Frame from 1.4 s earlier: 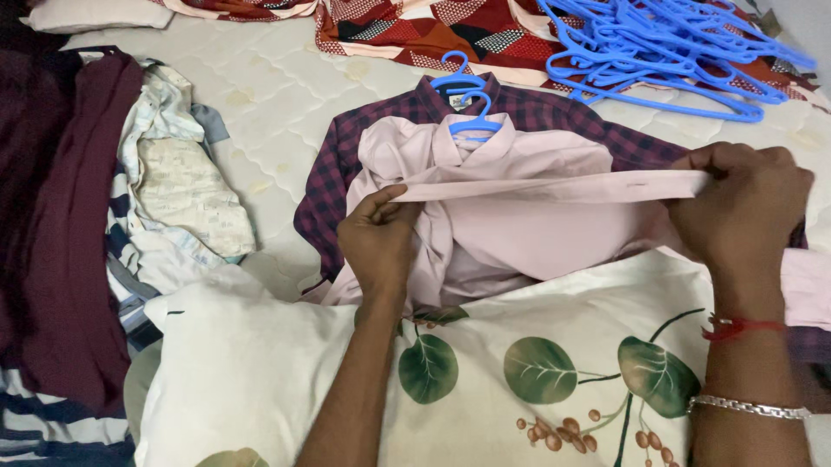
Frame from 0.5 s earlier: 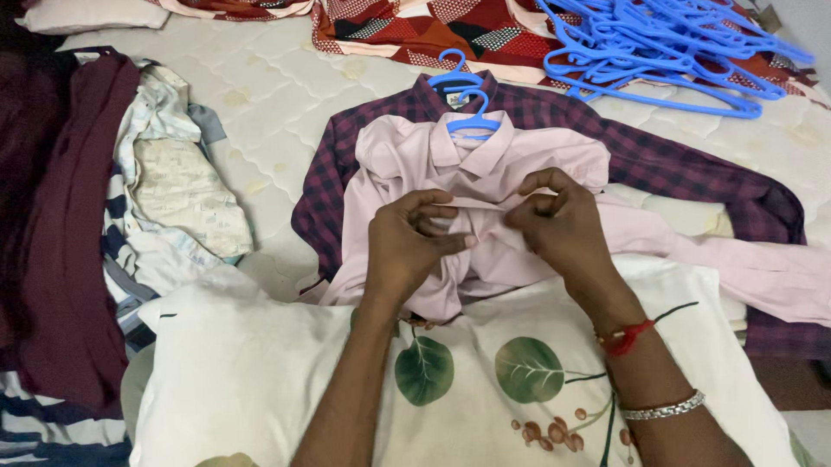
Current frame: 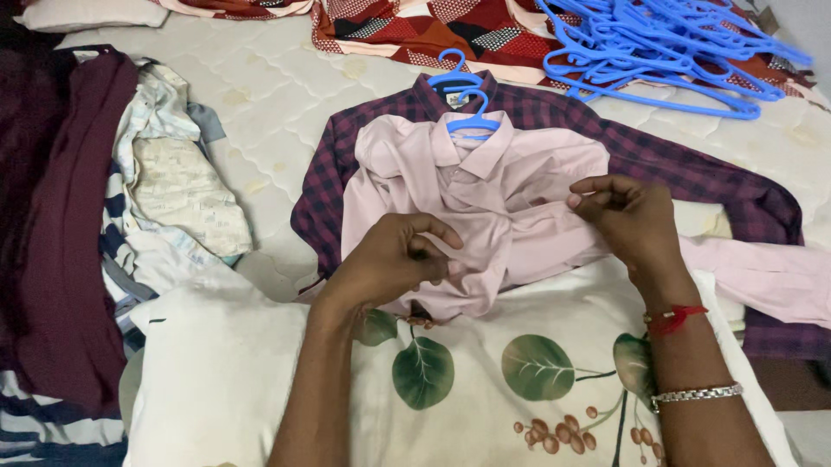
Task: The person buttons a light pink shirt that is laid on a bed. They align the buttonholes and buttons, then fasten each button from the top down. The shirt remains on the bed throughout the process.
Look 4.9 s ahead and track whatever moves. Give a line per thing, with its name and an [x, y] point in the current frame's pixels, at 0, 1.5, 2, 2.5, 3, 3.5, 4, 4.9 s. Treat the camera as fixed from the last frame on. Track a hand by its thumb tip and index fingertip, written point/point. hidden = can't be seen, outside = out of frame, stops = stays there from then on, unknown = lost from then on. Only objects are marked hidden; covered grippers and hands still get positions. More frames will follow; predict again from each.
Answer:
left hand: [453, 269]/[455, 246] [482, 258]/[479, 246] [478, 251]/[478, 239] [480, 255]/[483, 244] [481, 253]/[480, 242] [476, 249]/[476, 240] stops
right hand: [571, 203]/[573, 190] [498, 261]/[486, 230] [500, 259]/[493, 232] [506, 253]/[499, 222] [504, 254]/[495, 214] [507, 247]/[493, 214] [508, 256]/[493, 215] [492, 251]/[485, 212]

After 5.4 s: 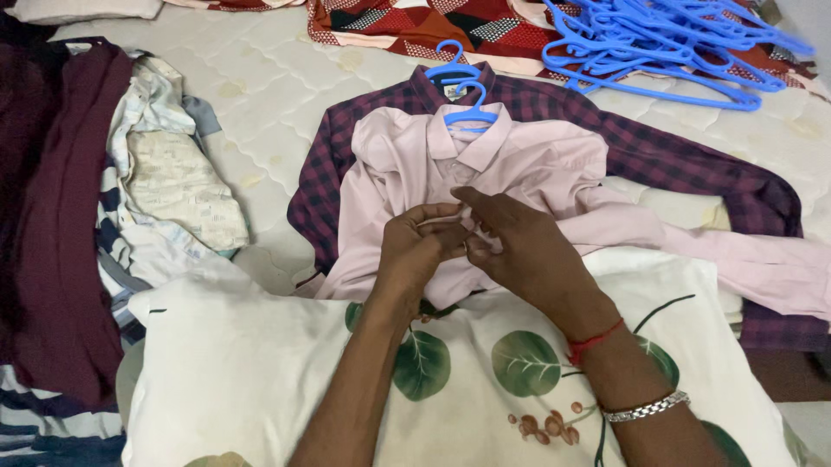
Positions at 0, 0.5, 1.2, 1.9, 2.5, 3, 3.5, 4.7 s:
left hand: [459, 232]/[460, 213] [455, 228]/[453, 212] [459, 222]/[449, 202] [458, 222]/[439, 228] [470, 221]/[454, 216] [488, 248]/[472, 207] [480, 250]/[473, 218] [464, 226]/[460, 210]
right hand: [470, 249]/[457, 191] [473, 238]/[474, 222] [473, 242]/[482, 224] [472, 242]/[481, 229] [484, 227]/[475, 232] [487, 216]/[489, 222] [528, 173]/[524, 181] [493, 239]/[502, 246]

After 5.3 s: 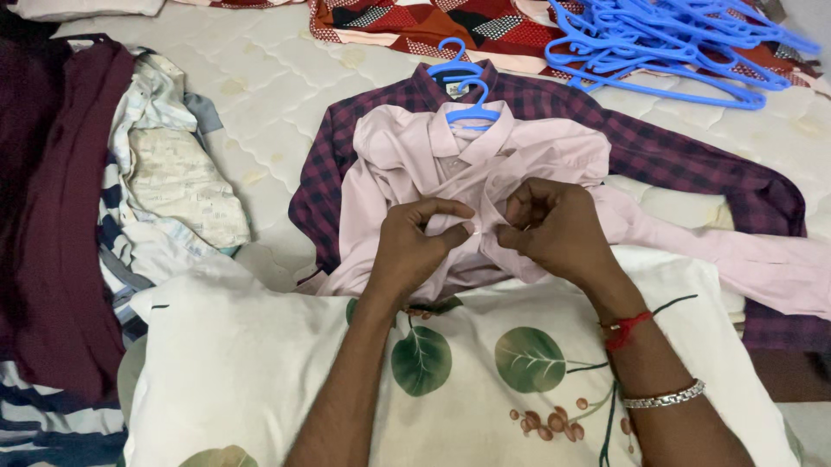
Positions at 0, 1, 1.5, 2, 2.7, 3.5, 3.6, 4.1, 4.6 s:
left hand: [468, 230]/[467, 215] [470, 222]/[458, 218] [484, 228]/[477, 248] [463, 214]/[469, 204] [475, 244]/[474, 235] [476, 242]/[473, 220] [475, 240]/[470, 219] [472, 232]/[464, 221] [469, 234]/[472, 215]
right hand: [496, 234]/[512, 224] [493, 218]/[491, 224] [494, 220]/[491, 226] [502, 236]/[490, 206] [504, 256]/[501, 216] [498, 245]/[502, 220] [498, 244]/[502, 220] [503, 226]/[499, 207] [485, 236]/[489, 213]

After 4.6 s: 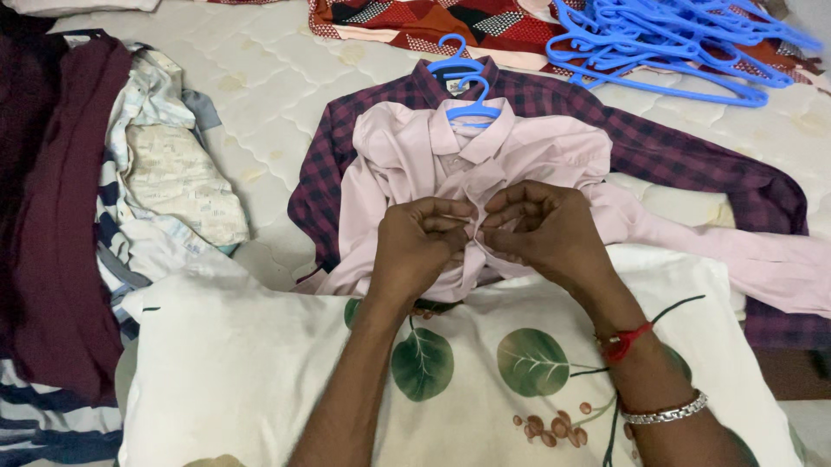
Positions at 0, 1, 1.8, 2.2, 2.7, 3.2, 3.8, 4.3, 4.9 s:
left hand: [468, 234]/[470, 214] [460, 225]/[449, 200] [458, 229]/[444, 218] [463, 224]/[441, 227] [469, 248]/[478, 209] [470, 244]/[466, 202] [495, 238]/[490, 240] [506, 233]/[502, 240] [483, 256]/[488, 206]
right hand: [484, 236]/[488, 212] [474, 237]/[483, 226] [475, 244]/[479, 225] [481, 231]/[479, 223] [489, 213]/[500, 222] [549, 158]/[554, 172] [574, 141]/[560, 143] [547, 154]/[537, 156] [505, 233]/[500, 196]

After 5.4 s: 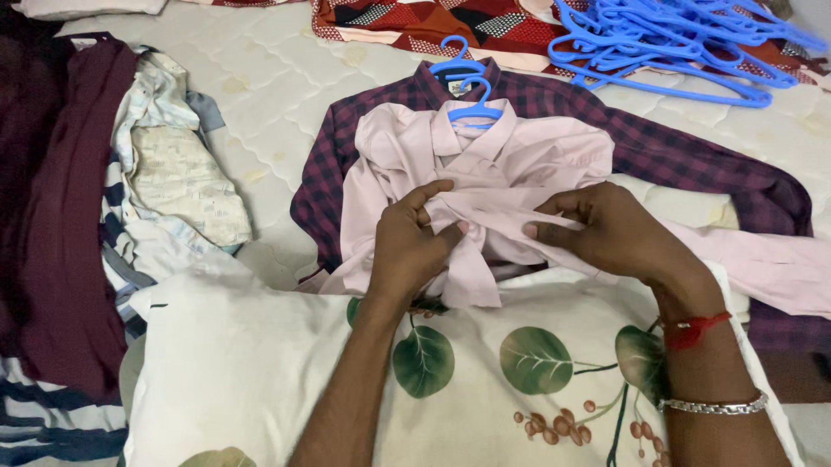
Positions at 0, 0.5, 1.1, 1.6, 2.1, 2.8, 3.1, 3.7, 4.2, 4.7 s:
left hand: [465, 230]/[452, 186] [481, 245]/[466, 185] [501, 282]/[510, 240] [482, 245]/[476, 190] [483, 235]/[472, 196] [480, 232]/[454, 193] [479, 226]/[452, 195] [466, 230]/[459, 202] [474, 221]/[461, 201] [462, 219]/[443, 217]
right hand: [533, 237]/[543, 232] [519, 219]/[526, 207] [536, 223]/[546, 203] [502, 244]/[502, 238] [501, 241]/[504, 226] [500, 240]/[498, 223] [501, 235]/[492, 224] [485, 233]/[490, 228] [486, 231]/[497, 220] [473, 233]/[484, 218]

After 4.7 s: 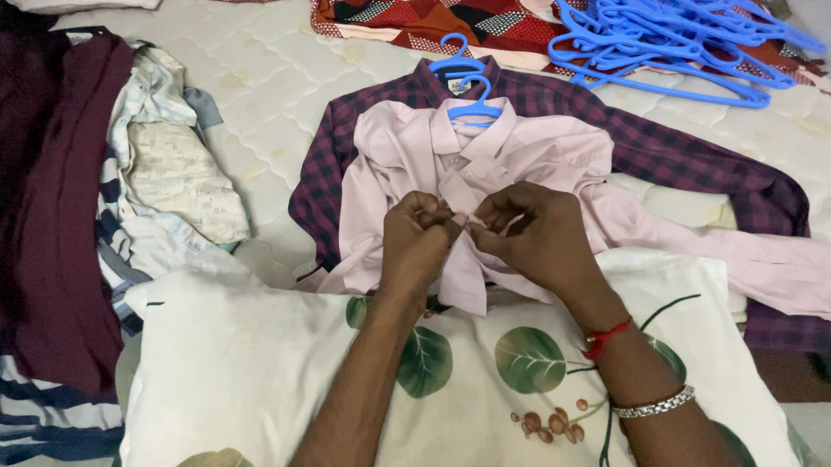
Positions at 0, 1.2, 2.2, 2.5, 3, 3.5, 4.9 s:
light pink shirt: [478, 201] [479, 204] [480, 208] [479, 217] [482, 244] [489, 259] [493, 252]
blue plastic hanger: [475, 106] [475, 106] [475, 106] [475, 106] [475, 147] [493, 169] [516, 163]
left hand: [462, 219]/[443, 217] [464, 216]/[440, 227] [504, 254]/[500, 266] [448, 216]/[427, 213] [498, 343]/[496, 337] [412, 227]/[368, 195] [404, 200]/[399, 187]
right hand: [474, 233]/[485, 218] [483, 230]/[490, 217] [504, 243]/[501, 221] [517, 327]/[499, 314] [519, 218]/[571, 163] [550, 257]/[574, 275] [554, 226]/[565, 174]

